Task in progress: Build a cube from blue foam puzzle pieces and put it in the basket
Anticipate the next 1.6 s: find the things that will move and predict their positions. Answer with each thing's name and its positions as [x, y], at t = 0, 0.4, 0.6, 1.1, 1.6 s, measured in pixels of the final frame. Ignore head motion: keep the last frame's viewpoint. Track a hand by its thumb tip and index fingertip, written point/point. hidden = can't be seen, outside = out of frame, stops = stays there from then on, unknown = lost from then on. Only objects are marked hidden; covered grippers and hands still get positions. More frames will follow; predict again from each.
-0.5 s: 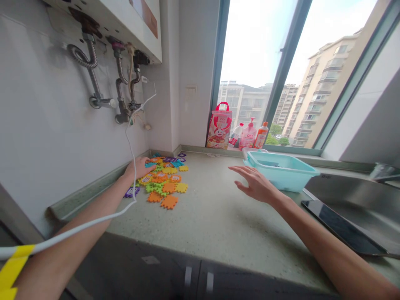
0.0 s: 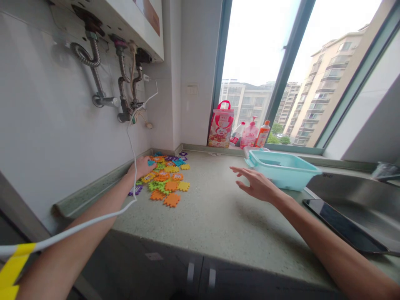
blue foam puzzle piece: [151, 163] [152, 163] [150, 163] [143, 160] [138, 155]
left hand: [156, 164]/[150, 161] [156, 167]/[152, 162] [155, 166]/[151, 164] [145, 157]/[144, 157] [141, 149]/[143, 150]

